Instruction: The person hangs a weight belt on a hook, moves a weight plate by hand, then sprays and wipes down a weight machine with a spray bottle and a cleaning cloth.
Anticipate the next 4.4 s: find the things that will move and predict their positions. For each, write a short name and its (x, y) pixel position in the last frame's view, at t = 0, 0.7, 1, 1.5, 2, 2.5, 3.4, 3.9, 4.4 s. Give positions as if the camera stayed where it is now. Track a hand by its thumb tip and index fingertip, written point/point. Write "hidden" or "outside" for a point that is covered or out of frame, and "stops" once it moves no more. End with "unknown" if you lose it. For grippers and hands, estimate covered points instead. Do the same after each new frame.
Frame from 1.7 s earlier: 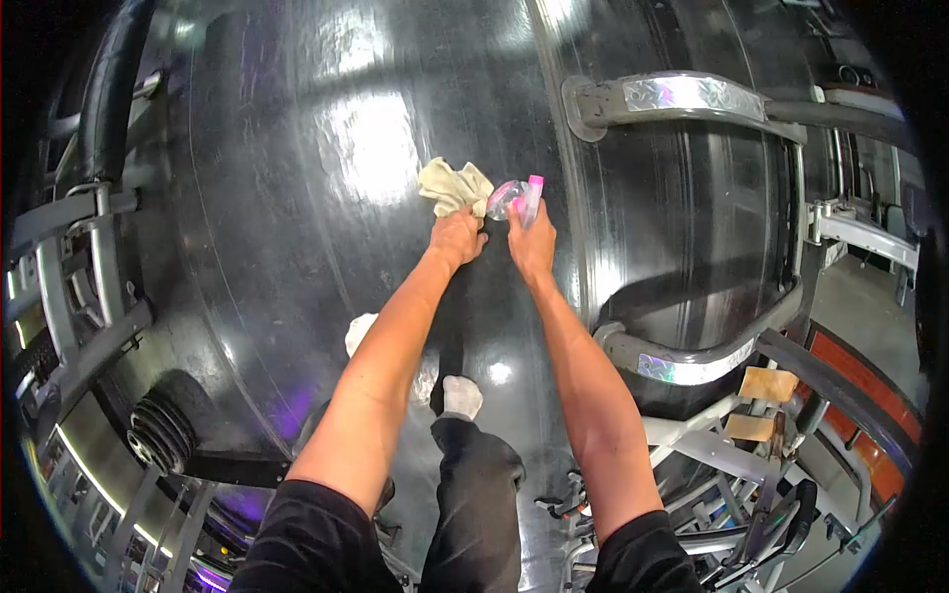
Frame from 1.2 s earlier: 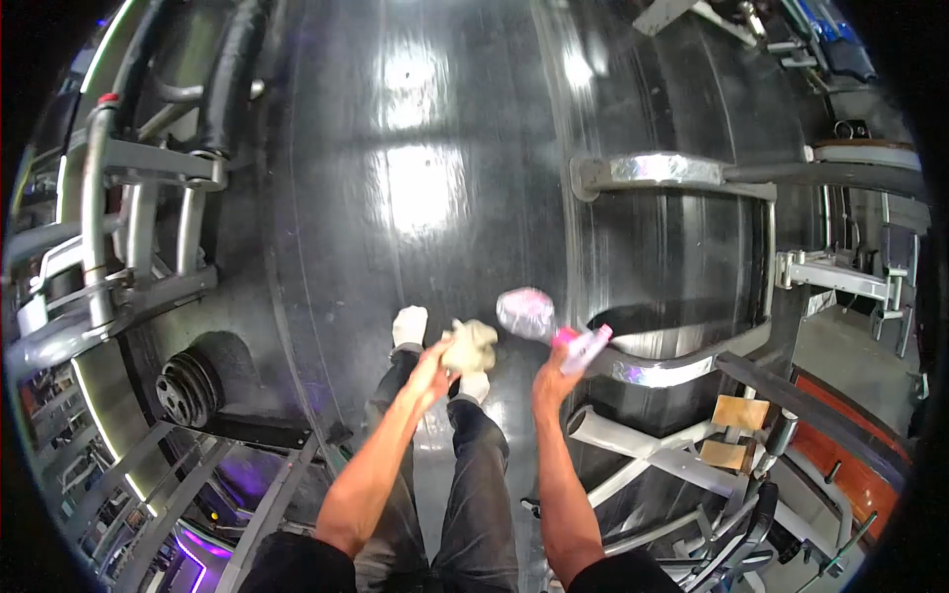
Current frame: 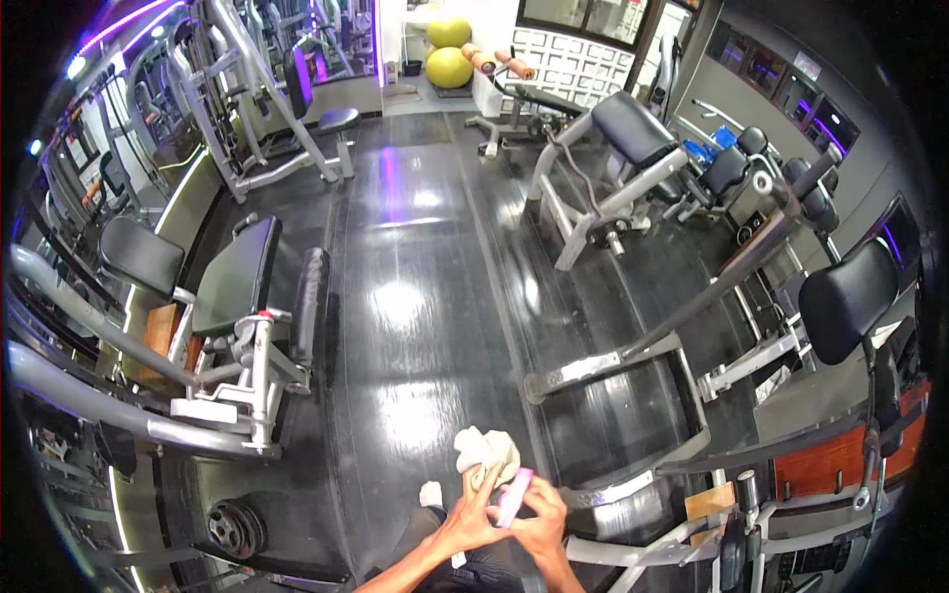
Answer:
clear spray bottle with pink nozzle: (513, 501) (412, 367) (408, 255) (384, 156) (399, 98) (416, 67) (409, 43) (405, 30) (387, 26)
beige cleaning cloth: (485, 452) (429, 349) (440, 260) (468, 146) (454, 96) (457, 74) (446, 42) (435, 32) (409, 26)
left hand: (514, 527)/(498, 464) (437, 382)/(442, 345) (427, 256)/(423, 222) (398, 159)/(391, 135) (408, 100)/(409, 92) (422, 67)/(420, 64) (415, 43)/(412, 41) (410, 30)/(407, 29) (392, 26)/(389, 25)
right hand: (494, 510)/(510, 487) (435, 382)/(436, 350) (450, 277)/(449, 262) (484, 138)/(476, 137) (469, 85)/(461, 95) (467, 68)/(461, 74) (458, 35)/(448, 40) (440, 28)/(435, 31) (413, 22)/(410, 22)

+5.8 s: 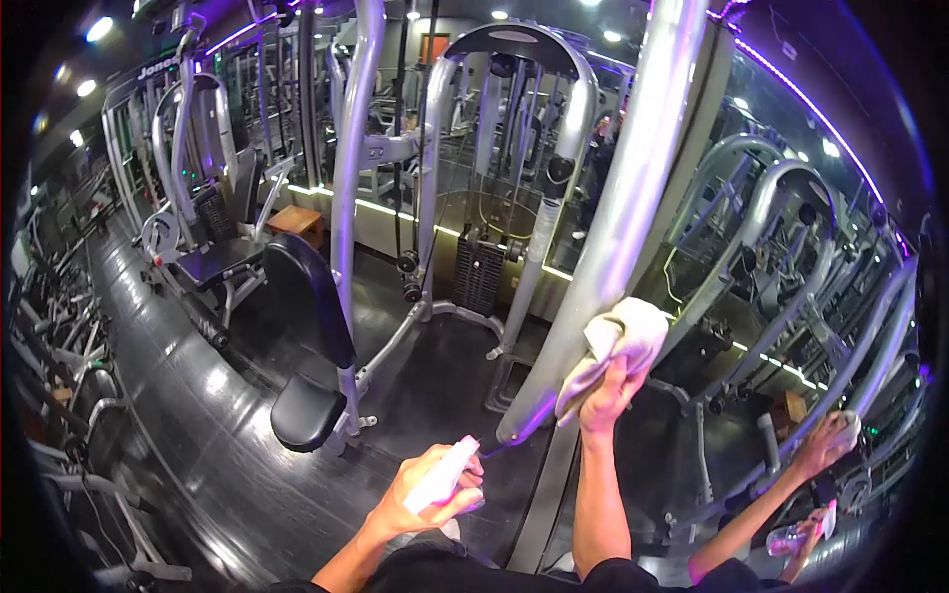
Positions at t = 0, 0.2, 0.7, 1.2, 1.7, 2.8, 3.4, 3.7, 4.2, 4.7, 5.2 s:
clear spray bottle with pink nozzle: (442, 482) (466, 475) (522, 447) (501, 423) (490, 408) (514, 332) (512, 328) (507, 320) (426, 230) (393, 204) (380, 234)
beige cleaning cloth: (615, 347) (607, 352) (545, 333) (511, 340) (489, 301) (578, 301) (401, 221) (379, 225) (376, 133) (339, 145) (325, 136)
left hand: (479, 493)/(477, 449) (507, 485)/(509, 443) (554, 452)/(555, 422) (505, 430)/(497, 410) (513, 403)/(501, 388) (515, 327)/(501, 316) (503, 326)/(493, 313) (495, 315)/(487, 312) (430, 222)/(419, 219) (399, 197)/(387, 193) (381, 225)/(371, 225)
right hand: (618, 354)/(630, 325) (605, 366)/(616, 334) (523, 357)/(542, 312) (516, 337)/(526, 316) (485, 304)/(493, 288) (554, 305)/(555, 298) (397, 208)/(375, 205) (375, 209)/(356, 208) (375, 137)/(378, 117) (351, 152)/(343, 148) (337, 140)/(328, 129)

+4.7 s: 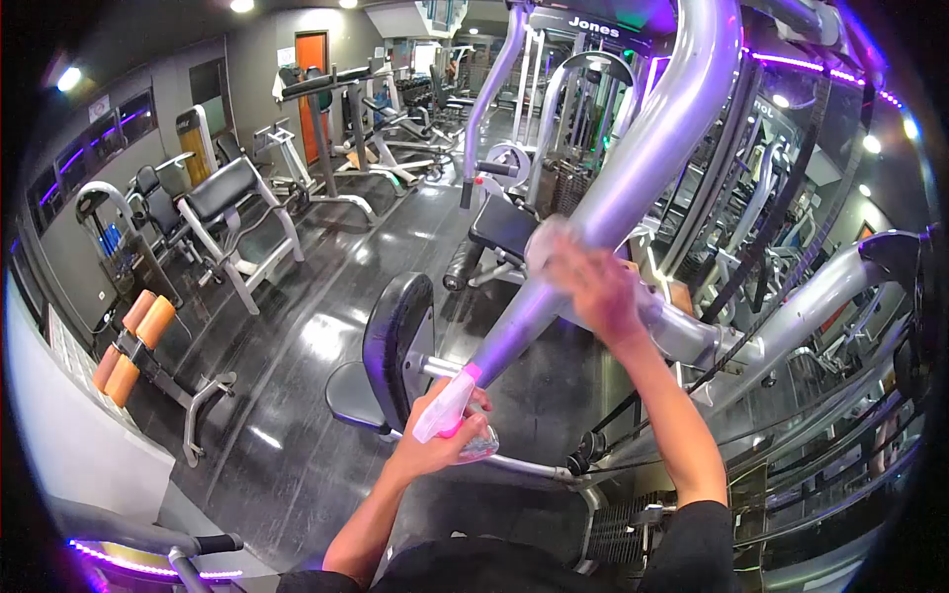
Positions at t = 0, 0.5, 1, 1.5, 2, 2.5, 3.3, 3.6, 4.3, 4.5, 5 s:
clear spray bottle with pink nozzle: (454, 418) (416, 419) (372, 415) (367, 378) (370, 372) (344, 401) (309, 483) (297, 562) outside outside (240, 534)
beige cleaning cloth: (555, 249) (555, 216) (411, 316) (436, 281) (396, 277) (377, 298) (367, 373) (338, 382) (263, 424) (264, 420) (304, 397)
silver weight machine arm with handle: (119, 526) (119, 526) (119, 526) (119, 526) (119, 526) (119, 526) (119, 526) (119, 526) hidden hidden (49, 428)
left hand: (484, 421)/(479, 397) (440, 413)/(432, 397) (386, 399)/(380, 390) (383, 360)/(379, 355) (384, 360)/(379, 358) (357, 387)/(355, 384) (320, 469)/(314, 460) (303, 544)/(291, 533) outside/(176, 587) (218, 579)/(196, 565) (238, 511)/(222, 500)
right hand: (571, 278)/(552, 260) (575, 239)/(565, 210) (423, 324)/(418, 299) (439, 273)/(443, 263) (405, 283)/(398, 254) (388, 309)/(362, 301) (383, 378)/(357, 384) (353, 388)/(317, 373) (282, 427)/(244, 415) (286, 424)/(246, 413) (320, 402)/(284, 382)

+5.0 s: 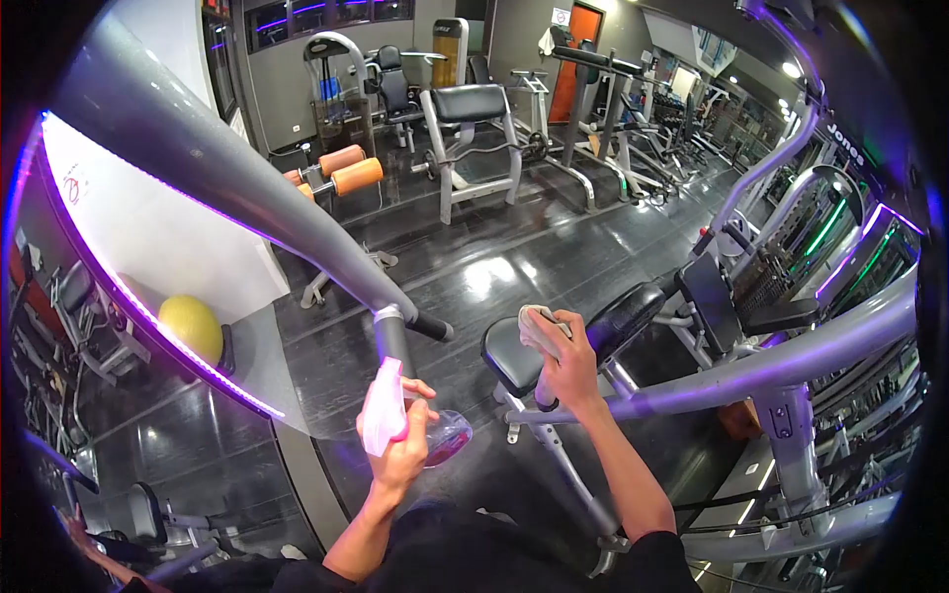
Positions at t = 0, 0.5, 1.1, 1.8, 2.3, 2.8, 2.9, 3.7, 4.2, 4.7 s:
clear spray bottle with pink nozzle: (406, 421) (394, 432) (330, 464) (286, 463) (280, 463) (210, 460) (207, 461) (184, 469) (194, 473) (193, 469)
beige cleaning cloth: (540, 335) (579, 332) (390, 377) hidden (112, 221) (142, 288) (98, 254) (91, 270) (83, 256) (68, 255)
silver weight machine arm with handle: (245, 193) (228, 225) (168, 252) (173, 230) (148, 204) (84, 224) stops
left hand: (422, 399)/(413, 380) (409, 421)/(405, 407) (339, 447)/(333, 438) (298, 452)/(296, 428) (299, 461)/(301, 438) (220, 450)/(216, 429) (217, 451)/(212, 429) (188, 457)/(183, 431) (201, 461)/(198, 437) (200, 457)/(197, 434)
right hand: (547, 347)/(535, 313) (581, 344)/(583, 307) (400, 366)/(393, 319) unknown

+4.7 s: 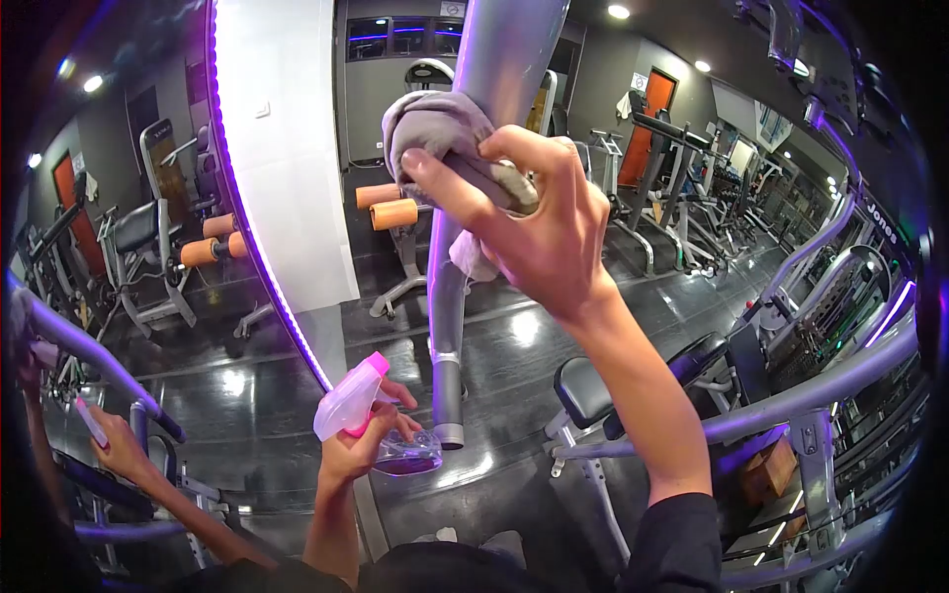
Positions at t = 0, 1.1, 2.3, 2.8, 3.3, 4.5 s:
clear spray bottle with pink nozzle: (374, 420) (461, 485) (707, 460) (820, 388) (817, 382) (796, 363)
beige cleaning cloth: (445, 148) (438, 392) (723, 464) (909, 352) (912, 315) (860, 346)
silver weight machine arm with handle: (474, 133) (478, 211) (553, 283) hidden hidden hidden
left hand: (390, 406)/(393, 383) (484, 489)/(489, 473) (716, 480)/(730, 453) (829, 405)/(842, 381) (825, 397)/(834, 378) (806, 376)/(812, 360)
right hand: (454, 182)/(421, 170) (481, 415)/(449, 392) (742, 480)/(722, 462) (902, 358)/(913, 339) (903, 333)/(901, 311) (855, 356)/(856, 342)

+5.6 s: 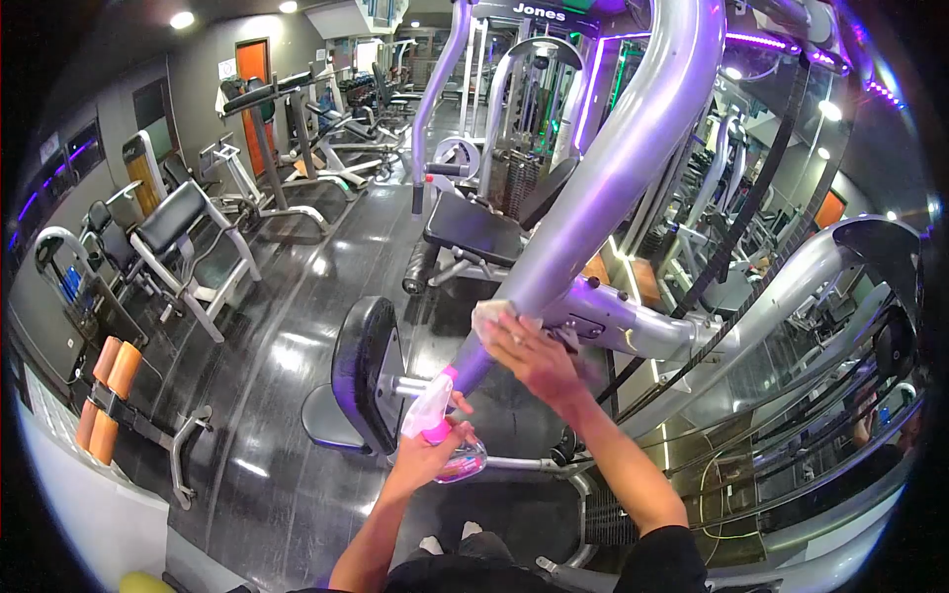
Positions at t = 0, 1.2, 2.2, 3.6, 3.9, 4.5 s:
clear spray bottle with pink nozzle: (442, 428) (479, 427) (458, 442) (502, 446) (505, 448) (582, 403)
beige cleaning cloth: (498, 323) (639, 349) (569, 320) (619, 354) (658, 357) (628, 345)
left hand: (465, 428)/(460, 396) (501, 428)/(493, 403) (481, 439)/(469, 413) (525, 450)/(518, 423) (527, 453)/(521, 423) (597, 416)/(602, 389)
right hand: (514, 350)/(490, 334) (625, 375)/(631, 350) (578, 339)/(565, 326) (616, 375)/(622, 343) (629, 377)/(646, 347) (627, 376)/(619, 347)

